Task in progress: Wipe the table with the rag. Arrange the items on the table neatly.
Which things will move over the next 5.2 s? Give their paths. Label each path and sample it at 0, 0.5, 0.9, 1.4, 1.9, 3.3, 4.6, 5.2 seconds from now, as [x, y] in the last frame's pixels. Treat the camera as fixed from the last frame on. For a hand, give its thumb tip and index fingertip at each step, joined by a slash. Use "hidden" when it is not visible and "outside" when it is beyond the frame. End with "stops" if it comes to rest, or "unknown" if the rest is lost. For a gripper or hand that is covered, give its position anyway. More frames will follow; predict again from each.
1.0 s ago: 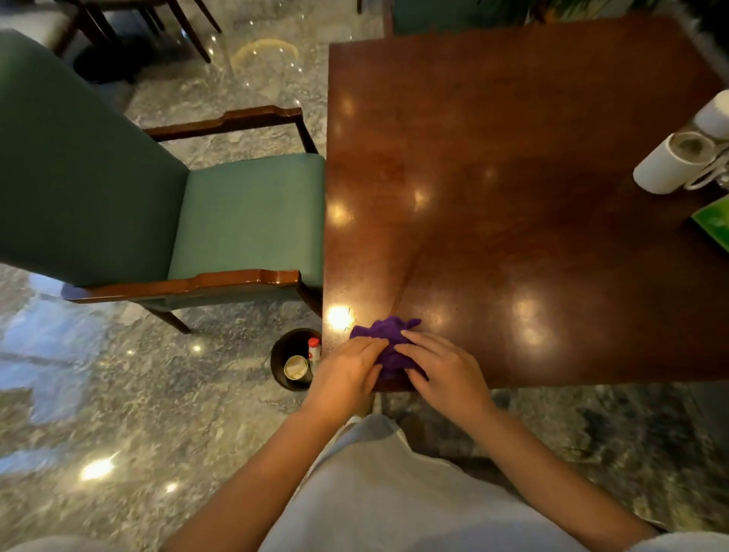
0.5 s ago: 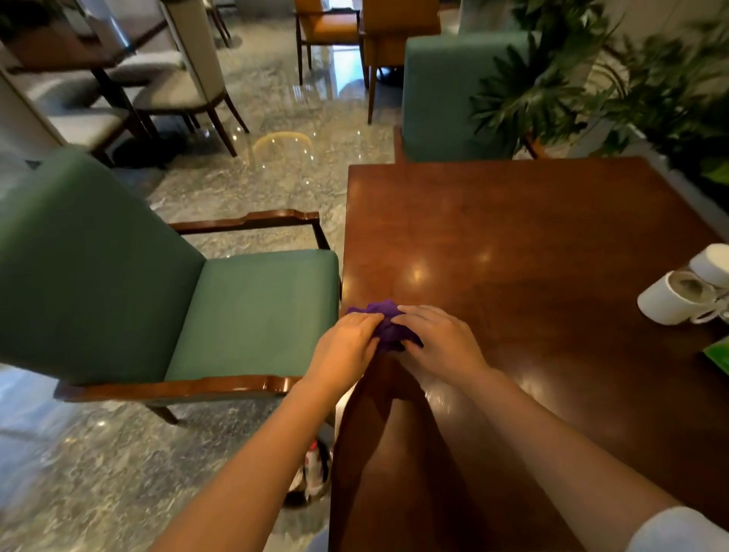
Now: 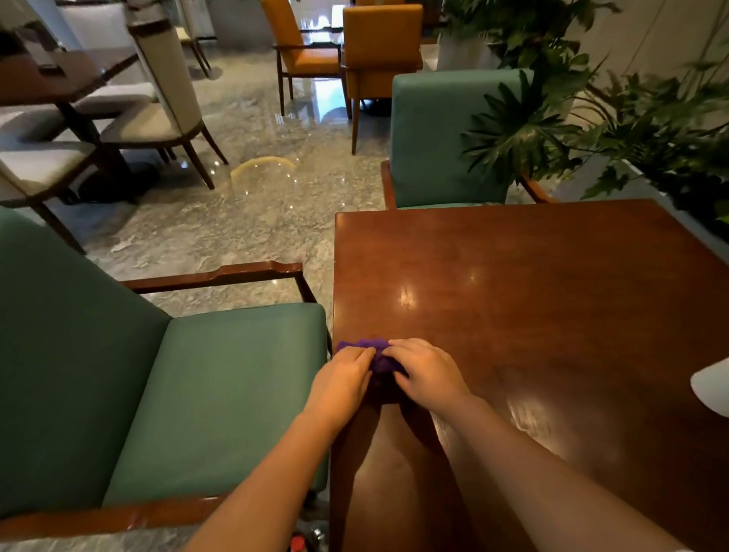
purple rag: [376, 357] [386, 362] [395, 364] [390, 370] stops
white mug with lidded cup stacked inside: [715, 385] [715, 385] [715, 385] [715, 385] [715, 385] [607, 359] [529, 359] [529, 359]
left hand: [369, 370]/[373, 348] [384, 386]/[384, 351] [408, 388]/[395, 371] [559, 441]/[531, 424] [719, 486]/[677, 433] [684, 548]/[629, 485] [686, 547]/[630, 481] [699, 547]/[643, 481]
right hand: [397, 372]/[383, 352] [398, 381]/[390, 352] [432, 383]/[434, 370] [610, 444]/[608, 431] outside [650, 368]/[636, 331] outside outside

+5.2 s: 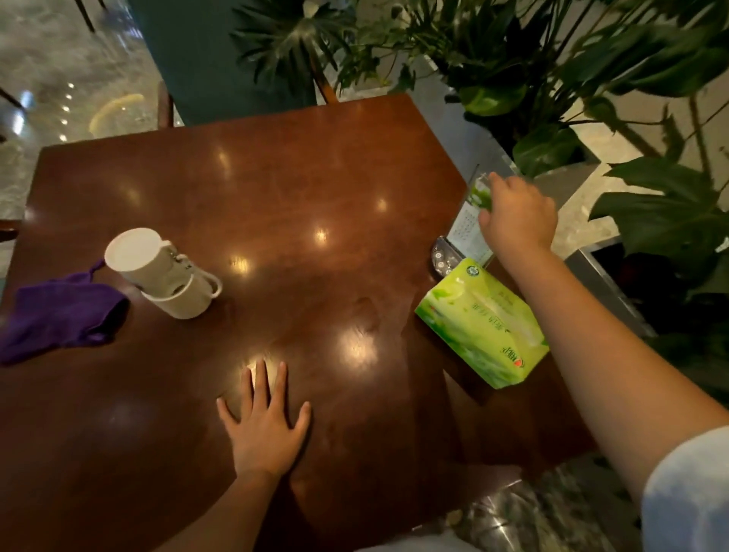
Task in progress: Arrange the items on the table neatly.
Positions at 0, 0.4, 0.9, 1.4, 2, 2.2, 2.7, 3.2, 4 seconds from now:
menu stand with black base: [467, 231] [444, 232] [292, 230] [238, 256] stops
green tissue pack: [484, 323] [484, 323] [484, 323] [484, 323] [484, 323] [484, 323] [450, 327] [361, 270] [329, 253]
right hand: [490, 205]/[498, 171] [461, 183]/[453, 177] [279, 179]/[264, 169] [213, 214]/[198, 207] [223, 255]/[201, 202] [296, 297]/[288, 236] [445, 358]/[427, 278] [380, 288]/[339, 241] [326, 284]/[308, 234]

